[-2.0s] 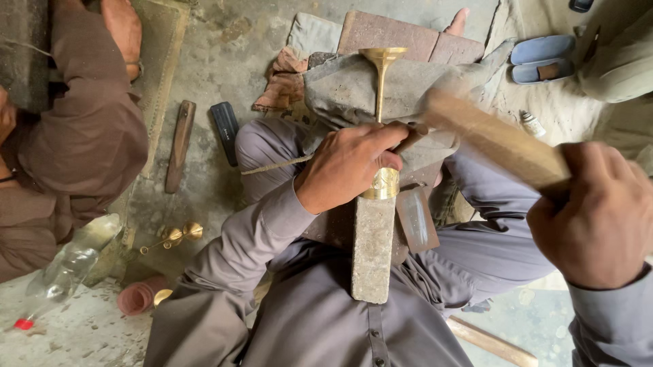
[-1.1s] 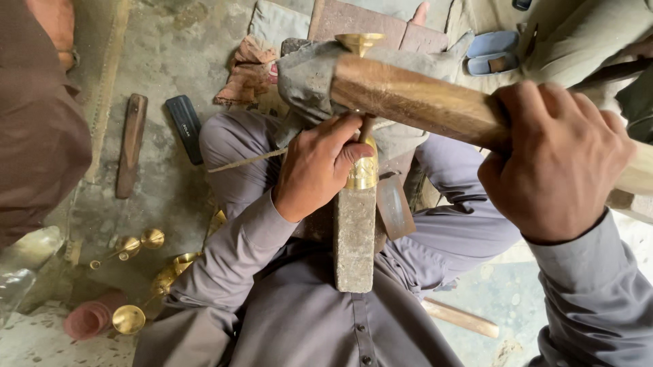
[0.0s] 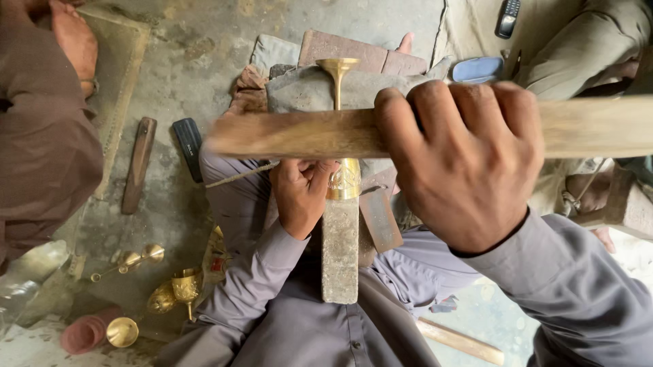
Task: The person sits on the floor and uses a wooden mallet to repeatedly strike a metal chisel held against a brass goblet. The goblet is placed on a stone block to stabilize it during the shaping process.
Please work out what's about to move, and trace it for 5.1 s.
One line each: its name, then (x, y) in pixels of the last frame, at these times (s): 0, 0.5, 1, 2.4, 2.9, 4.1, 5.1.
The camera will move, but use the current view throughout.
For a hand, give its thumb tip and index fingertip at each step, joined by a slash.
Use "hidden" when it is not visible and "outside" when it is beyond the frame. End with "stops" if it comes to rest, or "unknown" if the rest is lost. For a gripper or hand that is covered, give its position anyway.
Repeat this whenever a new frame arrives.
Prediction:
wooden mallet: (439, 131) (419, 125) (462, 126) (468, 119) (475, 133) (467, 130) (467, 144)
metal chisel: (324, 163) (320, 151) (320, 145) (337, 147) (342, 151) (361, 151) (375, 157)
left hand: (331, 155)/(322, 152) (335, 151)/(323, 155) (338, 149)/(327, 152) (350, 154)/(338, 151) (357, 153)/(338, 152) (372, 161)/(361, 141) (385, 169)/(372, 147)
right hand: (405, 114)/(410, 105) (437, 136)/(438, 110) (453, 112)/(460, 111) (484, 127)/(471, 105) (483, 122)/(482, 124) (472, 145)/(477, 124) (477, 152)/(476, 135)

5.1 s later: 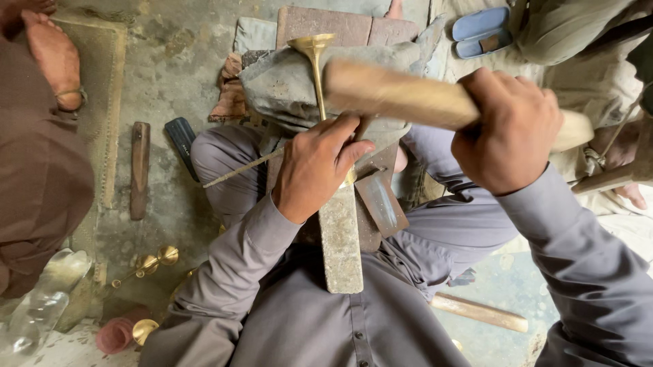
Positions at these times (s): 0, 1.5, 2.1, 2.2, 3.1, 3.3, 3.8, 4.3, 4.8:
wooden mallet: (459, 108) (523, 133) (506, 136) (500, 144) (506, 138) (503, 117) (464, 109) (459, 45) (423, 94)
metal chisel: (359, 134) (380, 120) (373, 116) (369, 116) (362, 114) (361, 119) (351, 117) (349, 117) (345, 127)
left hand: (371, 145)/(355, 122) (373, 138)/(383, 111) (365, 129)/(376, 104) (369, 137)/(368, 105) (365, 132)/(362, 110) (361, 134)/(362, 110) (356, 135)/(348, 120) (354, 138)/(343, 118) (353, 146)/(345, 117)
right hand: (472, 116)/(468, 96) (487, 199)/(513, 154) (505, 183)/(520, 134) (508, 186)/(525, 134) (532, 158)/(525, 118) (519, 168)/(531, 108) (491, 140)/(483, 94) (443, 126)/(450, 65) (457, 107)/(433, 77)

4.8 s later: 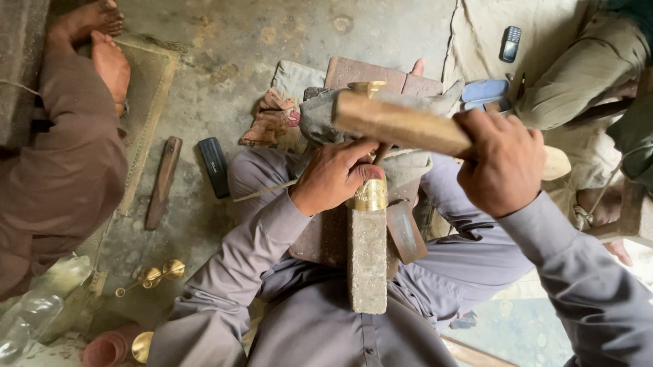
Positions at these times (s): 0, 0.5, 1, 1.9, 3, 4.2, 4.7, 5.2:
wooden mallet: (449, 137) (445, 101) (452, 137) (535, 179) (502, 166) (531, 179) (527, 206) (494, 231)
metal chisel: (379, 157) (378, 155) (372, 164) (375, 149) (384, 161) (375, 160) (378, 172) (352, 146)
left hand: (385, 174)/(379, 149) (383, 169)/(375, 152) (379, 171)/(376, 155) (379, 172)/(383, 148) (382, 179)/(386, 158) (376, 180)/(374, 156) (374, 188)/(382, 161) (363, 161)/(357, 149)
right hand: (476, 150)/(460, 123) (442, 164)/(439, 117) (472, 151)/(455, 126) (491, 229)/(517, 198) (510, 182)/(512, 164) (533, 192)/(546, 174) (522, 218)/(528, 206) (484, 229)/(507, 220)

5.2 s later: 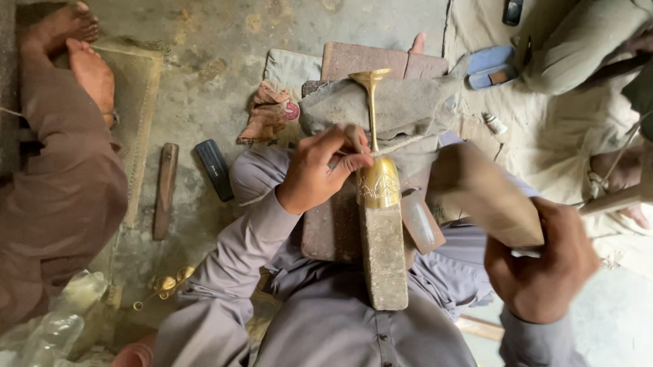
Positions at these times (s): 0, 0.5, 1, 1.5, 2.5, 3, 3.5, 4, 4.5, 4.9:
wooden mallet: (510, 219) (420, 147) (537, 125) (530, 115) (516, 121) (532, 127) (581, 94) (520, 81) (464, 59) (524, 103)
metal chisel: (356, 145) (356, 134) (430, 124) (434, 124) (435, 120) (430, 124) (425, 115) (413, 114) (374, 128) (367, 156)
engraved brass goblet: (377, 163) (390, 159) (394, 154) stops
left hand: (369, 159)/(361, 147) (374, 148)/(361, 136) (433, 148)/(431, 109) (429, 150)/(439, 113) (426, 141)/(434, 111) (429, 146)/(431, 119) (431, 140)/(423, 105) (420, 131)/(413, 102) (395, 136)/(374, 136) (393, 134)/(377, 124)
right hand: (499, 217)/(523, 207) (395, 191)/(401, 152) (507, 179)/(534, 150) (523, 153)/(531, 122) (533, 141)/(540, 118) (555, 148)/(553, 127) (578, 134)/(589, 113) (536, 100)/(527, 82) (521, 57)/(524, 50) (562, 105)/(565, 83)

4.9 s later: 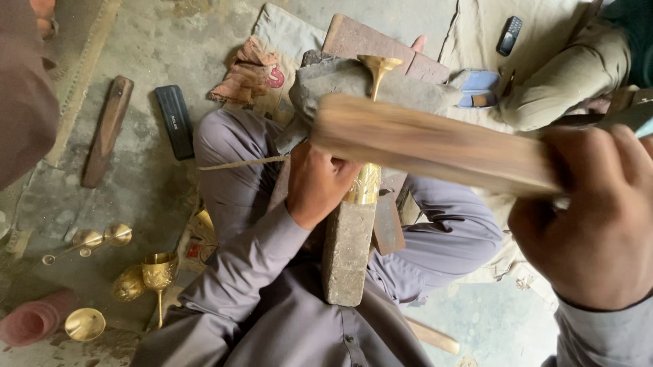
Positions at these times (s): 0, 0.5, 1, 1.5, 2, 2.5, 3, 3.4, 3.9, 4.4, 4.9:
wooden mallet: (510, 161) (546, 154) (506, 166) (519, 157) (437, 165) (512, 145) (479, 221) (498, 226) (552, 150) (489, 126) (411, 145)
metal chisel: (339, 162) (402, 139) (404, 145) (346, 147) (331, 195) (371, 145) (416, 172) (378, 129) (383, 141) (350, 148) (337, 173)
left hand: (372, 147)/(359, 130) (401, 163)/(407, 127) (400, 168)/(408, 131) (369, 160)/(346, 155) (356, 172)/(343, 182) (382, 164)/(372, 136) (402, 165)/(424, 157) (390, 147)/(380, 131) (389, 165)/(377, 141) (369, 162)/(348, 160) (356, 168)/(338, 158)
right hand: (542, 174)/(554, 157) (554, 175)/(565, 156) (513, 178)/(512, 160) (528, 183)/(541, 171) (445, 148)/(483, 149) (523, 152)/(535, 142) (480, 241)/(492, 226) (460, 249)/(484, 237) (492, 185)/(530, 158) (486, 105)/(492, 112) (411, 120)/(436, 116)

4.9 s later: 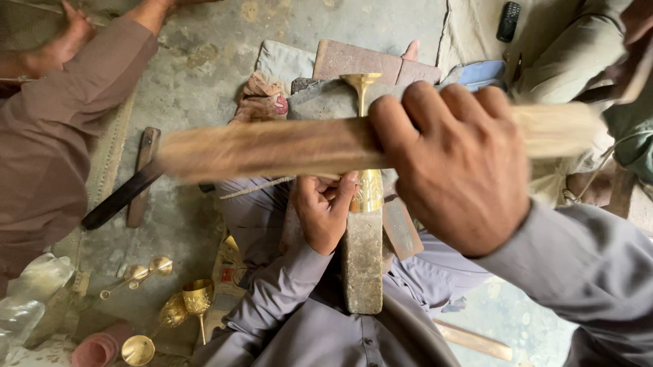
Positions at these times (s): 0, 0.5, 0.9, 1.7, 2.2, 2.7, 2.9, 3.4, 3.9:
wooden mallet: (383, 143) (509, 144) (501, 146) (540, 177) (485, 229) (478, 208) (490, 195) (525, 183) (530, 186)
metal chisel: (335, 181) (374, 152) (374, 157) (406, 148) (410, 181) (404, 174) (402, 161) (385, 146) (386, 151)
left hand: (352, 175)/(334, 167) (381, 170)/(368, 147) (382, 177)/(376, 150) (399, 173)/(409, 139) (384, 174)/(421, 178) (385, 169)/(413, 171) (393, 167)/(415, 155) (387, 170)/(376, 145) (389, 173)/(386, 146)
right hand: (379, 120)/(400, 112) (524, 141)/(523, 137) (514, 160)/(515, 147) (501, 215)/(537, 180) (453, 226)/(487, 222) (484, 225)/(502, 201) (508, 213)/(514, 182) (522, 175)/(526, 152) (532, 212)/(554, 174)

